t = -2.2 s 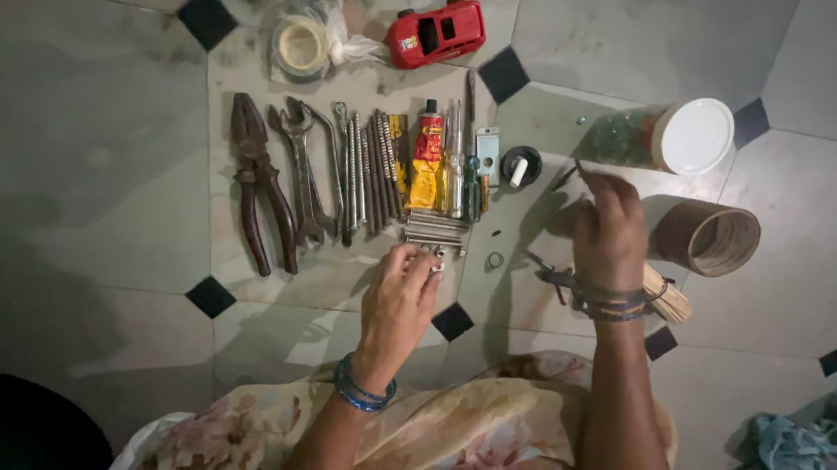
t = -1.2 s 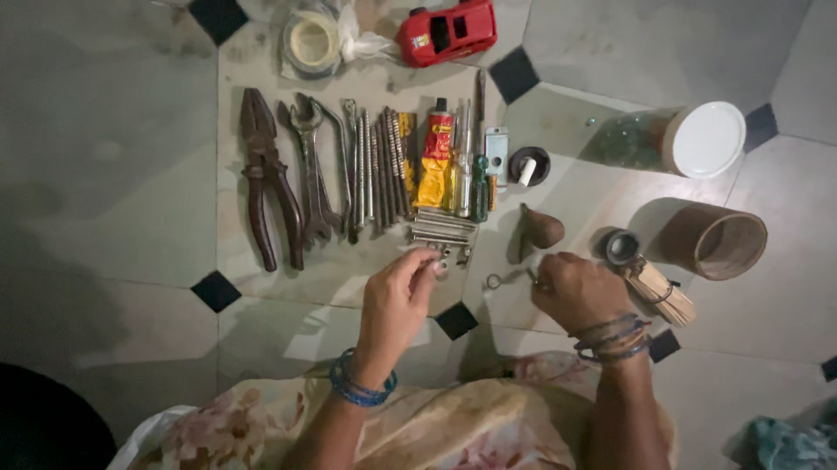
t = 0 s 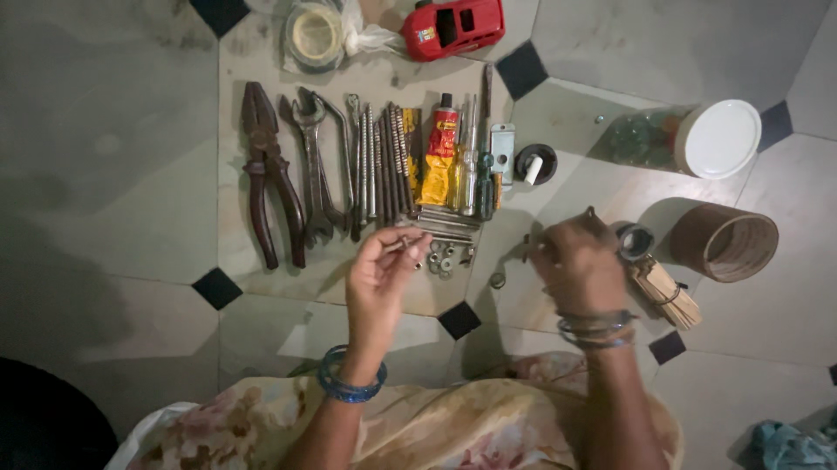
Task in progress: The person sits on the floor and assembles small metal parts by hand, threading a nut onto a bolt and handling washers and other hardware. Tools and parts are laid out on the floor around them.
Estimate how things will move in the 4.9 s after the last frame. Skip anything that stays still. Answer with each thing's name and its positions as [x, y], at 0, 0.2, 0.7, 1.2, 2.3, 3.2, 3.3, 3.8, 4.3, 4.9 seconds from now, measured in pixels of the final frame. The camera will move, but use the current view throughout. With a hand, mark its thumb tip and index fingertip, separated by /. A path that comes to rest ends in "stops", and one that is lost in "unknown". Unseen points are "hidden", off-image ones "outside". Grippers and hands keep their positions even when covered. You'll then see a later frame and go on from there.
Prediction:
thin dark nail: [526, 247] [520, 244] [505, 237] [468, 246] [505, 230] [471, 256] [469, 255] [469, 258] [469, 261] [423, 242]
left hand: [418, 240]/[418, 222] [419, 245]/[419, 222] [410, 251]/[403, 227] [421, 245]/[422, 224] [419, 244]/[416, 230] [444, 255]/[446, 238] [442, 254]/[447, 234] [444, 257]/[450, 240] [458, 270]/[457, 258] [428, 248]/[412, 229]
right hand: [531, 246]/[546, 235] [514, 249]/[524, 241] [516, 236]/[519, 222] [487, 258]/[484, 243] [523, 241]/[524, 227] [476, 262]/[487, 253] [473, 263]/[484, 253] [472, 266]/[485, 260] [485, 262]/[489, 253] [475, 278]/[474, 269]

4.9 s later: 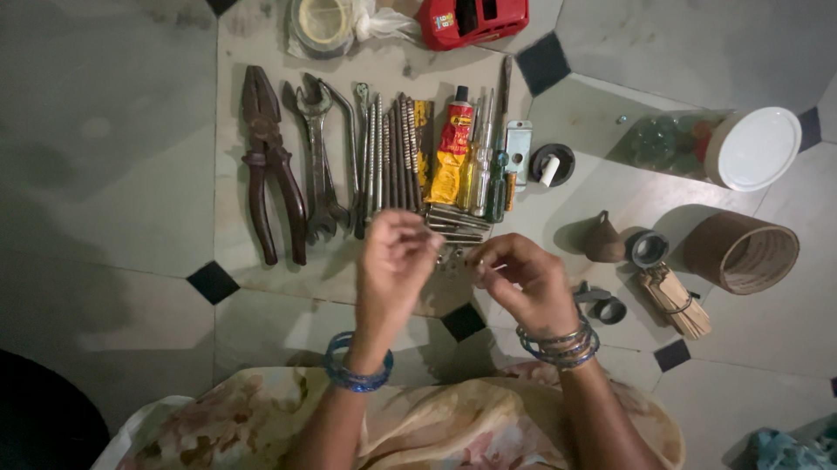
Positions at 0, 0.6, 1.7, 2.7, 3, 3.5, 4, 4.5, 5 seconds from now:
flat dark metal strip: [592, 295] [592, 295] [592, 295] [580, 297] [559, 294] [508, 286] [444, 212] [360, 180] [369, 167]
thin dark nail: [433, 235] [385, 205] hidden hidden hidden hidden hidden hidden hidden
small silver screw: [583, 286] [583, 286] [583, 286] [583, 286] [562, 289] [526, 294] [504, 313] [507, 300] [510, 283]
left hand: [437, 242]/[421, 221] [391, 220]/[382, 195] [433, 239]/[437, 225] [419, 231]/[425, 204] [444, 243]/[452, 221] [507, 306]/[511, 269] [440, 227]/[435, 201] [368, 211]/[348, 186] [463, 262]/[467, 234]
right hand: [484, 273]/[483, 265] [481, 267]/[485, 256] [481, 267]/[477, 246] [590, 314]/[607, 307] [563, 282]/[570, 271] [538, 306]/[537, 284] [520, 328]/[527, 331] [532, 317]/[531, 321] [522, 286]/[523, 281]

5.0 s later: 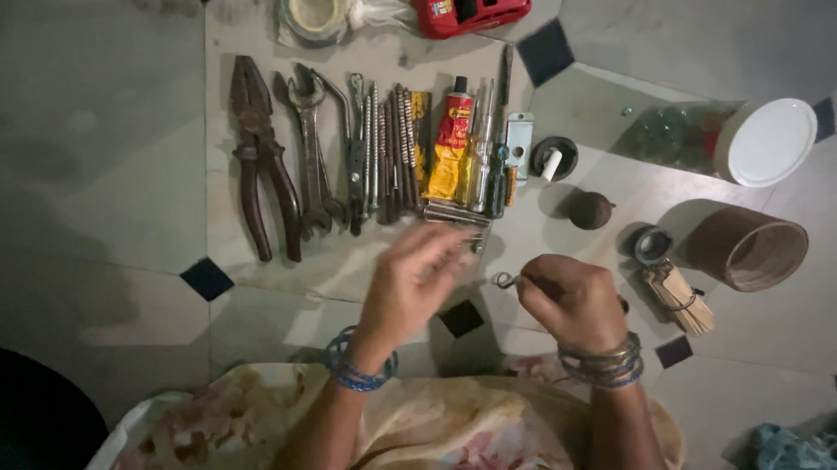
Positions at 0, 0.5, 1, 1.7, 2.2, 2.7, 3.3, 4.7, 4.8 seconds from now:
thick black ring with metal centre: [651, 245] [651, 245] [651, 245] [608, 244] [479, 251] [369, 194] [363, 191] [371, 189] [371, 189]
thin black ring cap: [613, 309] [613, 309] [613, 309] [613, 309] [609, 308] [606, 308] hidden [407, 206] [403, 190]
small silver screw: [513, 279] [413, 221] [387, 205] hidden hidden hidden hidden hidden hidden
left hand: [464, 258]/[469, 230] [411, 223]/[409, 210] [385, 213]/[381, 196] [468, 257]/[475, 234] [490, 285]/[473, 224] [386, 217]/[350, 175] [388, 203]/[342, 154] [401, 206]/[389, 203] [399, 206]/[389, 198]
right hand: [525, 283]/[526, 277] [488, 281]/[486, 270] [569, 256]/[570, 240] [597, 267]/[610, 218] [578, 309]/[583, 284] [585, 316]/[596, 307] [588, 322]/[581, 299] [494, 273]/[487, 250] [500, 261]/[504, 248]

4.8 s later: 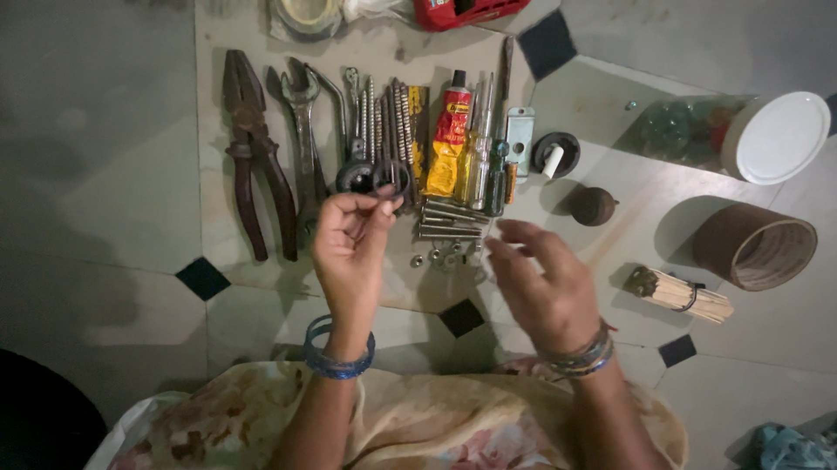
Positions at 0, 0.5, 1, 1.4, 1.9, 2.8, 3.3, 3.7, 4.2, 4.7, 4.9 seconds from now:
brown wooden spinning top: [594, 205] [594, 205] [593, 195] [602, 183] [575, 168] [571, 154] stops
thin black ring cap: [391, 180] [396, 158] [395, 152] stops
left hand: [388, 196]/[378, 188] [425, 211]/[410, 156] [425, 208]/[403, 145] [429, 218]/[410, 160] [435, 210]/[404, 152] [426, 205]/[400, 160] [427, 207]/[401, 155] [431, 223]/[429, 208] [421, 271]/[428, 255] [427, 327]/[433, 295] [416, 325]/[422, 286]
right hand: [494, 253]/[497, 240] [575, 238]/[596, 182] [598, 206]/[606, 176] [606, 202]/[630, 171] [566, 197]/[606, 159] [565, 196]/[605, 143] [563, 195]/[603, 141] [592, 198]/[596, 184] [472, 285]/[478, 264] [480, 277]/[461, 259] [552, 269]/[540, 245]

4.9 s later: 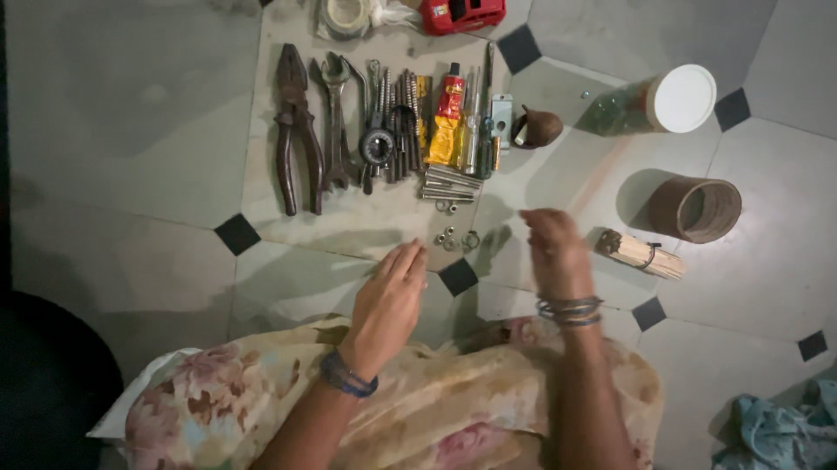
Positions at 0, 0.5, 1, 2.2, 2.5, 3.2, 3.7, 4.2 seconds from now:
small wire ring: [471, 240] [500, 218] [531, 196] stops
bunch of long steel bolts: [451, 184] [451, 184] [451, 184] [451, 184] [451, 184] [449, 197] [452, 207] [448, 209]
left hand: [422, 276]/[427, 239] [442, 242]/[458, 202] [448, 237]/[453, 216] [427, 230]/[443, 191] [422, 238]/[435, 199] [428, 227]/[432, 203] [421, 229]/[432, 194] [419, 233]/[426, 201]
right hand: [537, 237]/[526, 214] [470, 248]/[473, 240] [525, 218]/[528, 210] [471, 252]/[460, 222] [466, 245]/[459, 230] [477, 227]/[469, 195] [483, 225]/[472, 201] [478, 226]/[472, 213]

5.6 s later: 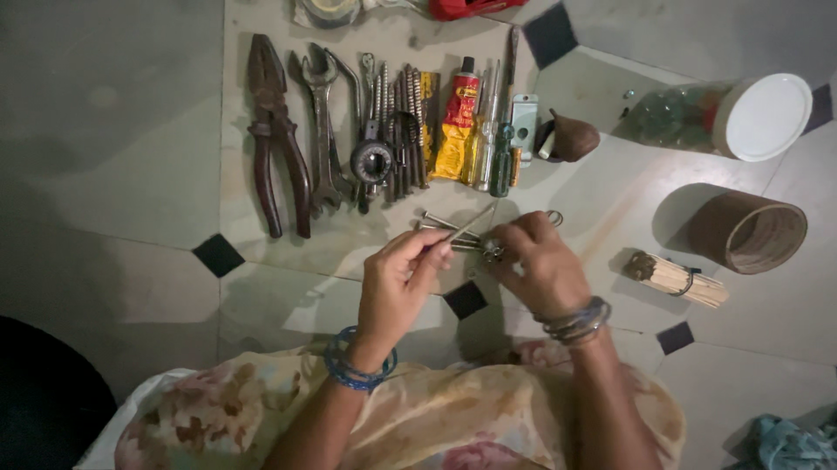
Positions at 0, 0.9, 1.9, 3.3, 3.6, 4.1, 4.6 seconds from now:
long steel bolt: [468, 225] [475, 236] [479, 249] [485, 240] [487, 240] [483, 245] [476, 256]
small steel nut: hidden [523, 233] [506, 246] [521, 233] [523, 228] [512, 231] [498, 251]
left hand: [441, 248]/[447, 234] [447, 258]/[455, 242] [440, 267]/[461, 242] [447, 258]/[456, 245] [451, 261]/[460, 243] [456, 262]/[463, 248] [458, 266]/[469, 249]
right hand: [493, 265]/[494, 238] [528, 239]/[525, 222] [509, 243]/[511, 242] [524, 241]/[527, 231] [526, 236]/[528, 226] [518, 242]/[519, 230] [509, 257]/[507, 246]

